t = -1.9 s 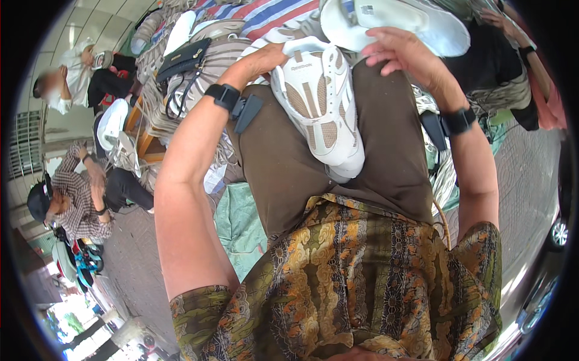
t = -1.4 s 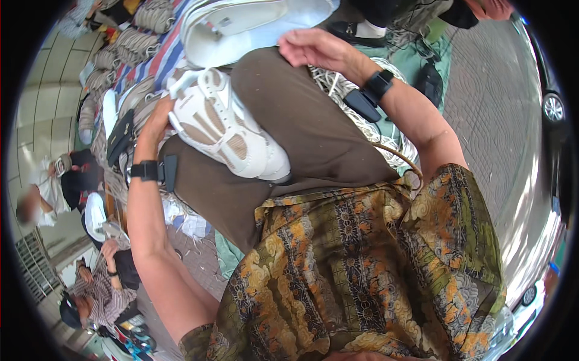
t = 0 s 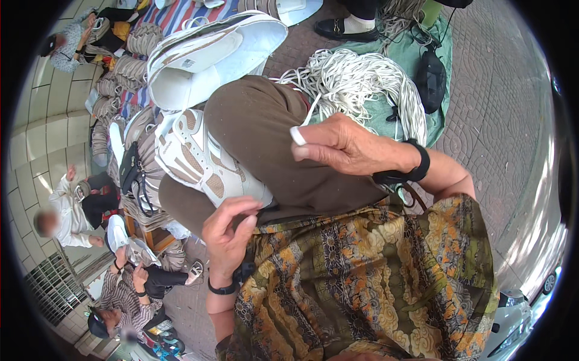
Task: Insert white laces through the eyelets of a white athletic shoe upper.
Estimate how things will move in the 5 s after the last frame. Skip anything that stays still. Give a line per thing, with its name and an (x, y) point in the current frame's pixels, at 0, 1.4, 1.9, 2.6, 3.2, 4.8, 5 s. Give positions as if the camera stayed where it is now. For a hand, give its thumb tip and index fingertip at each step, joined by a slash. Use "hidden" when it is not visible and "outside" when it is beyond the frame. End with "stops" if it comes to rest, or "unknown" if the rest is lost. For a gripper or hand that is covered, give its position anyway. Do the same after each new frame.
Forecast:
flat white shoelace: (306, 122) (223, 209) (248, 205) (243, 226) (243, 224) (176, 238) (184, 266)
left hand: (254, 215)/(255, 204) (164, 307)/(161, 304) (205, 313)/(207, 313) (186, 204)/(186, 189) (204, 189)/(207, 176) (175, 315)/(169, 305) (175, 314)/(172, 301)
right hand: (302, 154)/(314, 149) (306, 110)/(299, 111) outside (199, 164)/(196, 168) (213, 150)/(206, 153) outside (200, 90)/(196, 92)

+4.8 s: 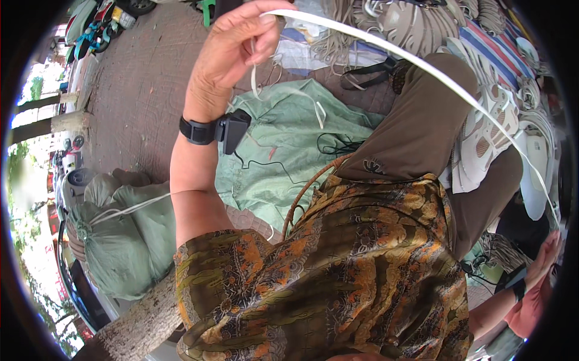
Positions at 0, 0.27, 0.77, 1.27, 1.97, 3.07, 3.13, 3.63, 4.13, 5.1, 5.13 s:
flat white shoelace: (425, 65) (446, 104) (422, 70) (270, 134) hidden hidden hidden hidden hidden hidden hidden
flat white shoelace: hidden hidden hidden hidden hidden (464, 187) (472, 190) (502, 237) (525, 250) (526, 108) (524, 103)
left hand: (267, 18)/(291, 8) (310, 26)/(334, 25) outside (221, 181)/(216, 175) (428, 117)/(438, 122) (440, 123)/(448, 128) (449, 129)/(457, 133) (479, 175)/(487, 167) (537, 145)/(537, 144) unknown
right hand: (548, 248)/(557, 236) (542, 197)/(539, 180) (506, 134)/(486, 124) (518, 164)/(511, 153) (434, 215)/(433, 214) (453, 191)/(450, 193) (462, 196)/(461, 196) (507, 213)/(503, 205) (534, 242)/(529, 236) (476, 209)/(479, 202) (478, 205)/(482, 197)

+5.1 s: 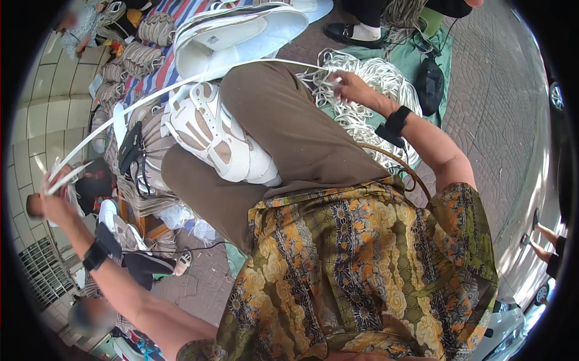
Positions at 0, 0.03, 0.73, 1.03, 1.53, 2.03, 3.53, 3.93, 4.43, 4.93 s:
white and beige shoe upper: (210, 133) (210, 133) (210, 133) (210, 133) (210, 133) (210, 133) (210, 133) (210, 133) (210, 133) (205, 148)
flat white shoelace: (176, 86) (172, 90) (187, 138) (193, 175) (235, 194) (289, 120) (257, 161) (210, 187) (293, 237) (272, 193)
left hand: (50, 179)/(54, 170) (45, 195)/(47, 186) (102, 318)/(100, 320) (138, 336)/(135, 337) (182, 318)/(179, 318) (218, 192)/(213, 175) (231, 142)/(247, 128) (183, 273)/(209, 255) (281, 318)/(283, 308) (223, 164)/(208, 151)
right hand: (336, 87)/(329, 81) (331, 85)/(323, 77) (325, 70)/(315, 54) (309, 84)/(301, 71) (307, 70)/(300, 66) (406, 5)/outside (196, 107)/(194, 104) (265, 76)/(265, 77) (258, 99)/(259, 104) (229, 125)/(227, 125)

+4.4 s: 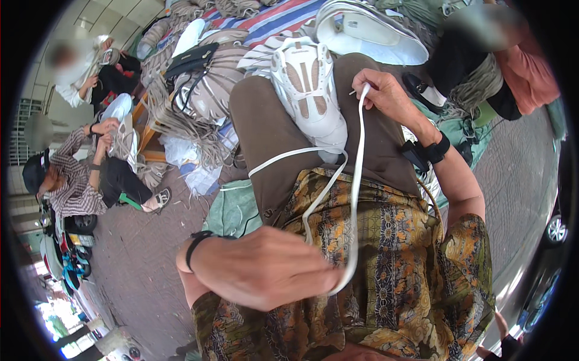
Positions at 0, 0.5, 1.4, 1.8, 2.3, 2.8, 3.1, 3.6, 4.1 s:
white and beige shoe upper: (308, 90) (304, 92) (306, 90) (307, 90) (304, 89) (303, 92) (320, 83) (309, 84) (309, 90)
flat white shoelace: (355, 208) (326, 171) (338, 170) (339, 171) (337, 170) (334, 172) (333, 164) (307, 154) (311, 165)
left hand: (317, 288)/(326, 275) (297, 118)/(287, 100) (320, 121)/(305, 109) (323, 122)/(308, 110) (323, 120)/(306, 111) (316, 120)/(304, 109) (307, 90)/(304, 81) (296, 94)/(292, 93) (298, 94)/(294, 91)
right hand: (360, 87)/(358, 91) (321, 91)/(319, 89) (326, 90)/(325, 90) (324, 86)/(323, 86) (328, 92)/(313, 85) (321, 92)/(311, 85) (339, 86)/(330, 81) (311, 97)/(306, 88) (313, 91)/(308, 89)

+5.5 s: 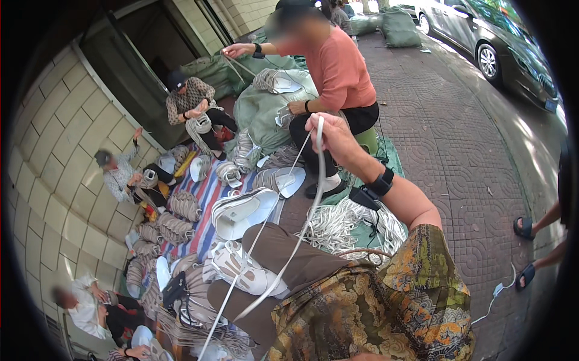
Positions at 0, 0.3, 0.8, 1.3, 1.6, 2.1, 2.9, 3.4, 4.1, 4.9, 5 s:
flat white shoelace: (267, 221) (256, 246) (250, 261) (252, 267) (252, 266) (251, 267) (247, 266) (248, 266) (252, 264) (255, 268) (256, 268)
left hand: outside outside (214, 323)/(210, 318) (238, 290)/(232, 283) (231, 294)/(230, 290) (204, 336)/(203, 334) outside outside (202, 353)/(199, 351) (228, 286)/(229, 285) (226, 286)/(226, 286)
right hand: (314, 116)/(310, 130) (355, 102)/(350, 106) (310, 177)/(309, 177) (259, 259)/(254, 258) (262, 250)/(259, 246) (279, 213)/(271, 212) (410, 106)/(406, 100) (429, 114)/(428, 108) (252, 241)/(250, 244) (254, 258)/(251, 258) (255, 259)/(253, 258)

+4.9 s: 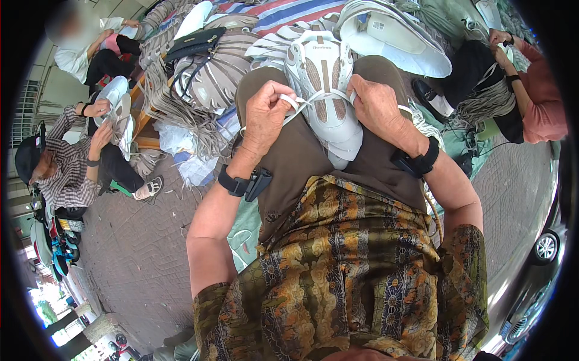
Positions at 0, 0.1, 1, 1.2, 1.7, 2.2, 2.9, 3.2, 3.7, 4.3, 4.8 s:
white and beige shoe upper: (326, 92) (326, 91) (327, 92) (328, 92) (326, 92) (328, 95) (327, 93) (332, 99) (331, 100) (330, 100) (339, 97)
flat white shoelace: (324, 94) (324, 94) (325, 93) (327, 94) (326, 94) (328, 96) (327, 96) (331, 103) (340, 116) (326, 107) (329, 106)
left hand: (290, 94)/(291, 93) (288, 92)/(288, 92) (297, 105)/(302, 96) (296, 98)/(304, 91) (305, 94)/(307, 90) (305, 99)/(312, 86) (305, 89)/(310, 85) (313, 95)/(311, 92) (324, 106)/(322, 101) (316, 95)/(315, 93) (330, 96)/(329, 87)
right hand: (357, 94)/(354, 90) (357, 95)/(355, 91) (354, 90)/(350, 86) (355, 90)/(351, 86) (354, 90)/(349, 86) (361, 89)/(355, 86) (351, 95)/(340, 85) (356, 99)/(349, 88) (356, 102)/(356, 98) (351, 97)/(351, 89) (352, 80)/(356, 78)

